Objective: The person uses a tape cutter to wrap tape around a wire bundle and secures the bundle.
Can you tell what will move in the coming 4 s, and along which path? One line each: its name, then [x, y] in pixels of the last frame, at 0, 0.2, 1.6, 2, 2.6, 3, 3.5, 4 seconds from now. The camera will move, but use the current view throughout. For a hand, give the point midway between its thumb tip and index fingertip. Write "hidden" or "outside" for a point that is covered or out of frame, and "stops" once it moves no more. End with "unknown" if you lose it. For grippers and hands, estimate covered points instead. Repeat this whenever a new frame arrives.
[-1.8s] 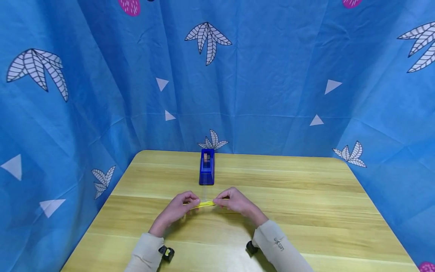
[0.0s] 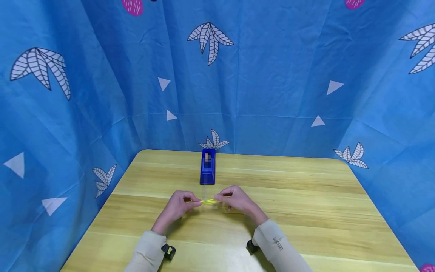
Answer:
left hand: [202, 203] [202, 202] [202, 201] [202, 200] [202, 198] [202, 193] stops

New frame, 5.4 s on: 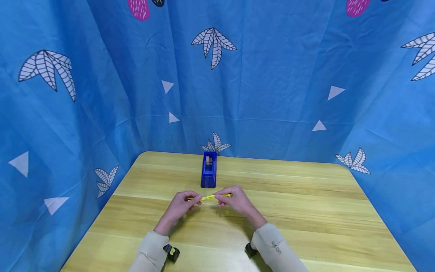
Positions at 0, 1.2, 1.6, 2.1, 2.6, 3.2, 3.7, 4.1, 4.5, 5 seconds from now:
left hand: [204, 196] [205, 195] [203, 192] [203, 195] [204, 194] [204, 194] [202, 189] [201, 191] [202, 191] [201, 185]

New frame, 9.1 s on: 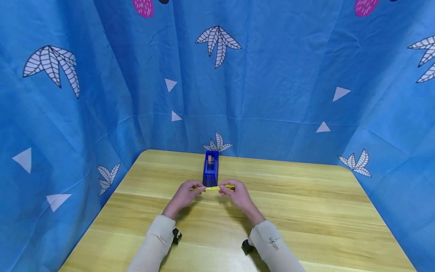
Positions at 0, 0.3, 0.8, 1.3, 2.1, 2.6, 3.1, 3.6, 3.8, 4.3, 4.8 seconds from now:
left hand: [207, 188] [207, 186] [207, 186] [202, 181] [204, 183] [201, 178] stops

